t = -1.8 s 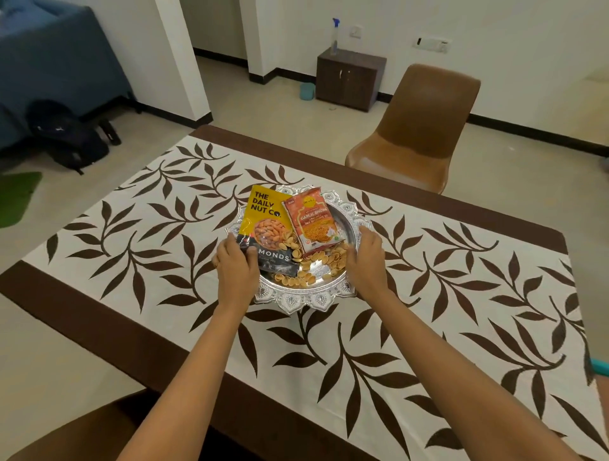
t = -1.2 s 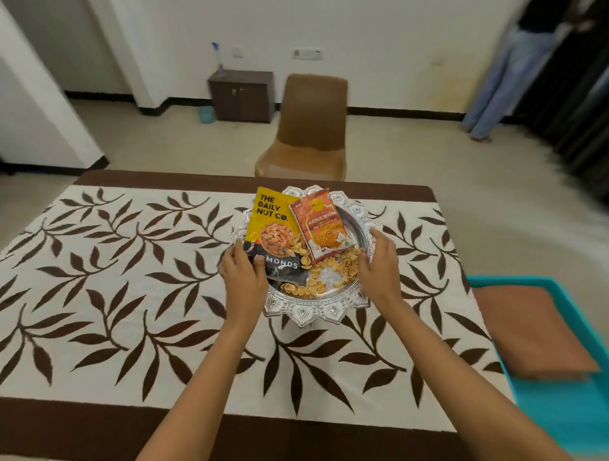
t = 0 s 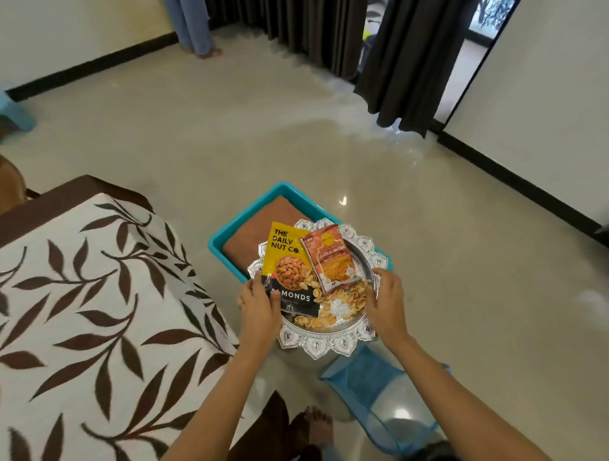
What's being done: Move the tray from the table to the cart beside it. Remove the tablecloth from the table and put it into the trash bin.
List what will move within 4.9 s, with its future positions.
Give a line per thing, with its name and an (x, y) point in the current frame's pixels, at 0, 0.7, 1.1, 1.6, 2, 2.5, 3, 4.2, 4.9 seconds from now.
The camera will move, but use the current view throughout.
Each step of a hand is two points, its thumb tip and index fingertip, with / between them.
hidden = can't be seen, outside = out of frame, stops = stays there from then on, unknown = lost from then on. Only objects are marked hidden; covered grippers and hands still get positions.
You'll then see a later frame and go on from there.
silver tray with snack packets: (319, 285) (326, 300) (327, 295) (336, 276) stops
brown and white leaf-print tablecloth: (100, 333) (100, 333) (100, 333) (100, 333) (100, 333) outside outside outside outside
left hand: (275, 289)/(261, 273) (292, 307)/(273, 287) (291, 312)/(268, 285) (214, 343)/(183, 310) outside outside outside outside outside
right hand: (371, 285)/(374, 271) (368, 298)/(371, 287) (360, 302)/(370, 279) (244, 333)/(250, 295) (123, 451)/(157, 381) outside/(65, 419) outside outside outside

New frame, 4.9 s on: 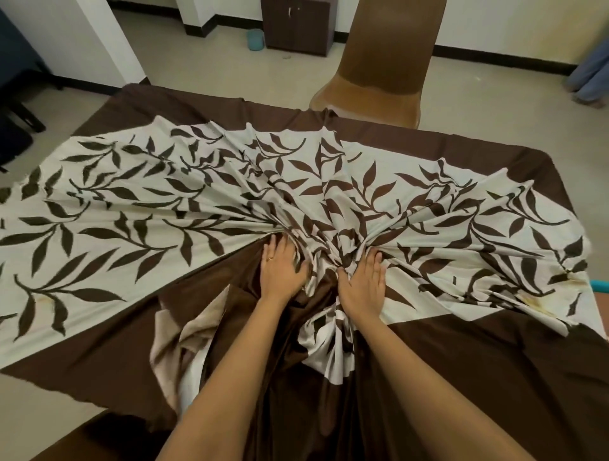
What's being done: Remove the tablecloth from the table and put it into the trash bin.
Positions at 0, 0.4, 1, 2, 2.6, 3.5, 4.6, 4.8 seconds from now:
brown and white leaf-print tablecloth: (314, 242) (330, 243) (325, 243) (336, 243) (331, 249) (345, 257) (344, 237) (340, 242)
left hand: (305, 257)/(289, 234) (341, 271)/(340, 259) (277, 242)/(249, 225) (368, 212)/(312, 181) (340, 230)/(331, 201) (316, 252)/(334, 226) (320, 292)/(337, 268) (324, 326)/(349, 308)
right hand: (342, 265)/(373, 248) (336, 253)/(376, 243) (341, 257)/(372, 238) (334, 264)/(336, 239) (317, 308)/(323, 270) (317, 405)/(292, 365) (433, 267)/(451, 291) (424, 234)/(437, 260)

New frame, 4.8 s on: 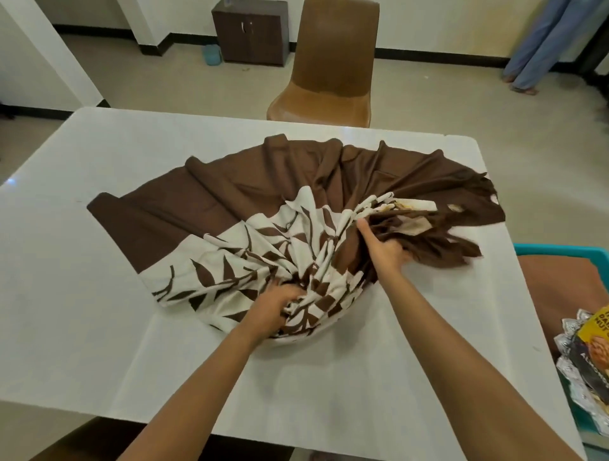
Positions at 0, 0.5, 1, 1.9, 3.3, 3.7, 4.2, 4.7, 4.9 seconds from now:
brown and white leaf-print tablecloth: (304, 238) (289, 255) (274, 266) (293, 243) (297, 239) (306, 243) (290, 251) (294, 261) (298, 264)
left hand: (285, 311)/(306, 292) (283, 332)/(313, 324) (368, 374)/(275, 319) (303, 306)/(315, 279) (329, 246)/(284, 248) (327, 276)/(307, 243) (314, 276)/(328, 265) (291, 289)/(303, 295) (278, 267)/(265, 232)
right hand: (361, 216)/(381, 239) (305, 246)/(365, 220) (316, 244)/(366, 222) (328, 278)/(330, 238) (329, 251)/(314, 256) (330, 219)/(357, 227) (329, 249)/(328, 234) (316, 280)/(330, 237) (322, 280)/(320, 242)

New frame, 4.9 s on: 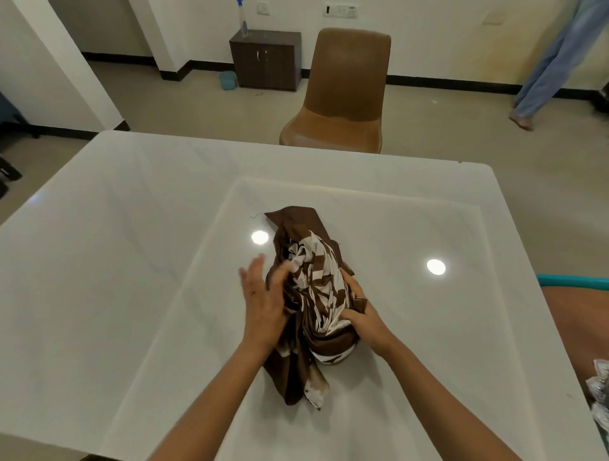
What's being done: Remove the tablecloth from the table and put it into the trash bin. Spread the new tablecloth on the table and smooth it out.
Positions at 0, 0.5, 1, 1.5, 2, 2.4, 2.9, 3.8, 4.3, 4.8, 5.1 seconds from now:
brown and white leaf-print tablecloth: (312, 295) (320, 307) (454, 349) outside outside outside outside outside hidden hidden hidden
orange tablecloth: (579, 325) (579, 325) (579, 325) (579, 325) (579, 325) (579, 325) (579, 325) (579, 325) (596, 319) outside outside
left hand: (291, 297)/(279, 261) (309, 258)/(302, 272) (466, 331)/(455, 317) outside outside outside outside (607, 342)/(585, 345) (576, 333)/(548, 342) outside/(603, 309) outside
right hand: (337, 313)/(335, 272) (339, 322)/(339, 301) (486, 355)/(505, 321) outside outside outside outside outside outside outside outside

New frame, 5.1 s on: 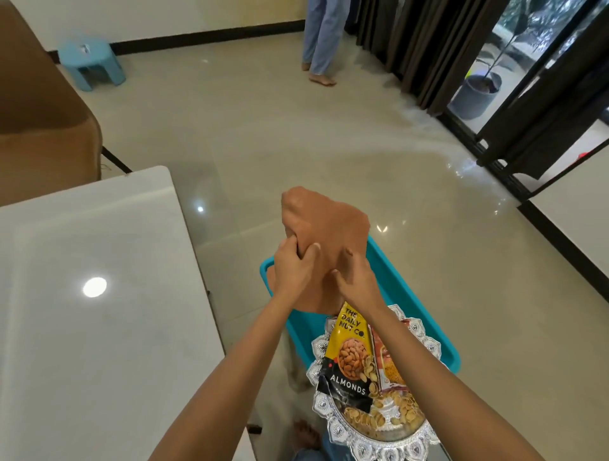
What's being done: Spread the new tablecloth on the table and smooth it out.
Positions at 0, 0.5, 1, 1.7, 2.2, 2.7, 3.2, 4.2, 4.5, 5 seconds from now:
orange tablecloth: (322, 245) (149, 292) outside outside outside outside outside outside outside outside
left hand: (313, 244)/(305, 251) outside/(21, 299) unknown
right hand: (334, 273)/(346, 251) (204, 291)/(228, 299) outside (38, 456)/(100, 416) outside outside outside outside outside outside

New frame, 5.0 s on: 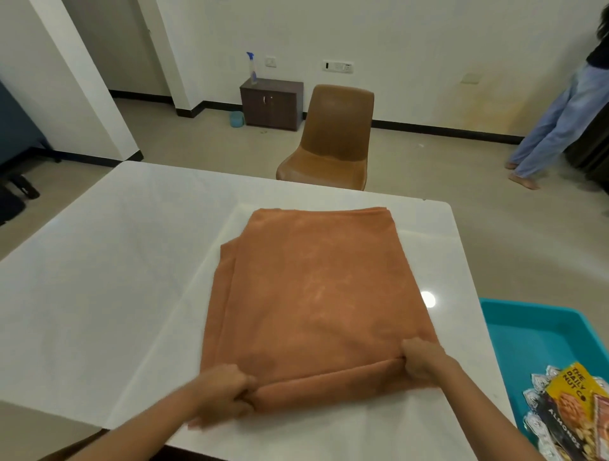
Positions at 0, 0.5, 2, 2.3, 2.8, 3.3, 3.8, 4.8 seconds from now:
orange tablecloth: (319, 309) (331, 331) (337, 323) (340, 320) (319, 309) (306, 328) (309, 331) (295, 324)
left hand: (250, 407)/(244, 398) (268, 340)/(255, 319) (245, 338)/(257, 307) (239, 319)/(253, 304) (185, 358)/(189, 339) (117, 364)/(110, 365) (298, 347)/(252, 320) (250, 328)/(235, 291)
right hand: (408, 356)/(399, 360) (366, 354)/(394, 332) (382, 327)/(375, 309) (287, 415)/(274, 369) (335, 382)/(328, 383) (467, 357)/(472, 343) (363, 356)/(419, 345) (383, 312)/(393, 319)

